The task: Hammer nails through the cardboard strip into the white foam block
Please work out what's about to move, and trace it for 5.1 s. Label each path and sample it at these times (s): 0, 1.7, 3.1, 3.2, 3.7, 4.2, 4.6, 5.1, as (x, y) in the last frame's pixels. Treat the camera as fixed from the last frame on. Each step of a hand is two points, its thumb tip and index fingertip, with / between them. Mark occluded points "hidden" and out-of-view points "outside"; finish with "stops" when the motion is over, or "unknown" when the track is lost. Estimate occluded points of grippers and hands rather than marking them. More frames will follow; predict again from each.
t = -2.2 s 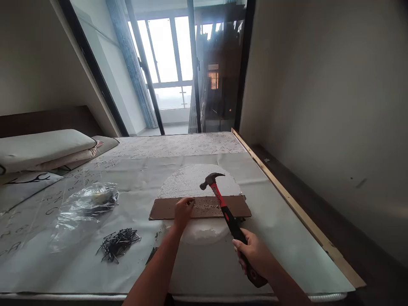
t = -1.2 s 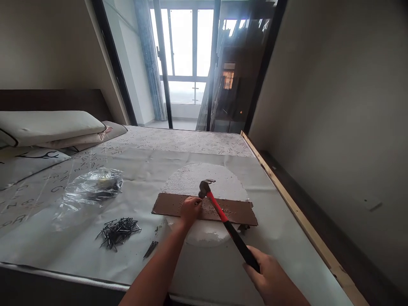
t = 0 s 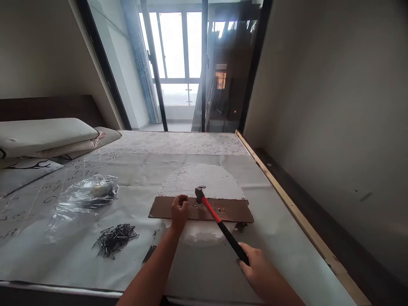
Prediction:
red and black claw hammer: (222, 227) (242, 225) (226, 227) (231, 224) (224, 232) (228, 226) (236, 224) (241, 224)
dark metal nail: hidden (151, 250) (199, 206) (199, 206) (199, 208) hidden hidden hidden
left hand: (186, 202)/(188, 197) (149, 252)/(150, 252) (200, 205)/(203, 205) (200, 205)/(203, 205) (200, 207)/(203, 208) (179, 198)/(180, 191) (147, 239)/(151, 236) (148, 253)/(148, 255)
right hand: (239, 262)/(236, 261) (242, 248)/(244, 244) (246, 269)/(236, 255) (246, 266)/(237, 250) (243, 274)/(233, 260) (245, 266)/(234, 255) (242, 256)/(244, 257) (244, 250)/(249, 251)

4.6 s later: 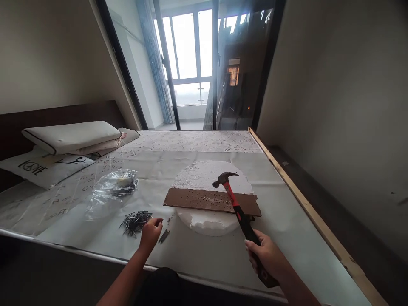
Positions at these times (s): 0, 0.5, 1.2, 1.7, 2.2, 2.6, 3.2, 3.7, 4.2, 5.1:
dark metal nail: hidden (166, 233) (192, 208) (208, 195) (209, 194) (209, 194) (211, 197) hidden hidden hidden
left hand: (162, 222)/(165, 220) (163, 234)/(163, 236) (194, 207)/(194, 208) (210, 193)/(212, 193) (210, 193)/(212, 193) (211, 194)/(213, 195) (211, 196)/(213, 197) (201, 194)/(204, 189) (172, 207)/(175, 203) (162, 233)/(162, 235)
right hand: (243, 240)/(246, 241) (245, 235)/(251, 236) (247, 232)/(252, 233) (248, 240)/(243, 234) (246, 245)/(239, 238) (251, 250)/(243, 236) (250, 252)/(241, 236) (251, 250)/(241, 237) (245, 245)/(244, 242) (243, 238)/(242, 237)

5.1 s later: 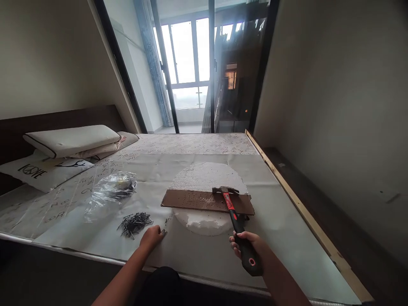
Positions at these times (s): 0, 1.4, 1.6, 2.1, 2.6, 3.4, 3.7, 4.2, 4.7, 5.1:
red and black claw hammer: (235, 218) hidden (234, 213) (233, 213) (226, 219) (231, 220) (236, 219) (241, 214) stops
dark metal nail: (163, 232) (207, 195) (208, 196) (208, 197) hidden hidden hidden hidden hidden hidden
dark metal nail: hidden hidden hidden hidden hidden (163, 235) (164, 236) (161, 228) (207, 195) (209, 195)
left hand: (159, 234)/(160, 235) (208, 195)/(210, 194) (209, 195)/(211, 196) (207, 198)/(211, 198) (186, 192)/(190, 186) (161, 237)/(163, 239) (159, 239)/(162, 238) (162, 231)/(164, 229) (209, 195)/(211, 195) (211, 195)/(213, 194)

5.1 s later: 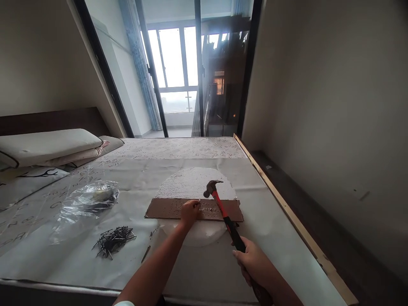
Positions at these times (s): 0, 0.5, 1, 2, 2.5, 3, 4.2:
dark metal nail: hidden hidden hidden hidden (148, 252) (172, 220) (202, 205)
left hand: (200, 204)/(202, 204) (200, 206)/(203, 207) (200, 209)/(202, 209) (142, 251)/(146, 250) (145, 256)/(147, 257) (173, 220)/(175, 219) (202, 205)/(205, 205)
right hand: (233, 252)/(232, 248) (236, 263)/(231, 259) (236, 263)/(231, 260) (230, 258)/(229, 253) (232, 251)/(233, 247) (235, 250)/(235, 244) (239, 260)/(233, 251)

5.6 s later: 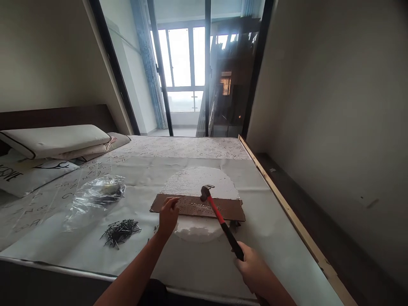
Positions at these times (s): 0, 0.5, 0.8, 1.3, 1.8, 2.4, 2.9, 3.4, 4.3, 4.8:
red and black claw hammer: (226, 228) (230, 227) (232, 223) (234, 222) (233, 221) (232, 222) (233, 223) (230, 227) (207, 227) (140, 228)
dark metal nail: hidden (146, 246) (150, 242) (204, 199) (208, 201) (208, 202) (207, 203) (207, 204) hidden hidden
left hand: (175, 206)/(179, 199) (145, 248)/(145, 250) (146, 246)/(147, 247) (203, 201)/(205, 202) (208, 201)/(209, 201) (208, 201)/(210, 202) (209, 203)/(211, 203) (207, 205)/(209, 206) (211, 232)/(210, 228) (148, 226)/(144, 230)
right hand: (237, 260)/(231, 256) (234, 255)/(232, 248) (234, 252)/(232, 247) (237, 250)/(235, 244) (237, 249)/(235, 246) (238, 251)/(234, 246) (245, 259)/(237, 251) (244, 261)/(236, 255) (208, 260)/(207, 254) (183, 267)/(180, 259)

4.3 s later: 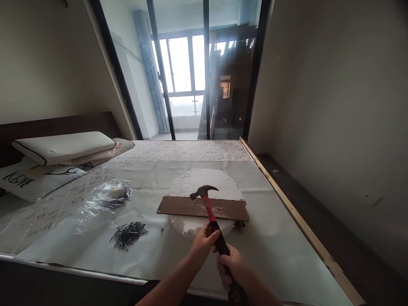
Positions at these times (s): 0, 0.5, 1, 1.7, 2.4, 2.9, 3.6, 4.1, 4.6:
red and black claw hammer: (214, 226) (149, 229) (152, 233) stops
left hand: (218, 231)/(216, 228) (157, 226)/(154, 230) (156, 232)/(154, 236) unknown
right hand: (216, 256)/(215, 252) (193, 263)/(189, 257) (195, 266)/(191, 263) (195, 264)/(193, 263) (193, 207)/(194, 202) (191, 208)/(191, 206) (195, 202)/(194, 205) unknown

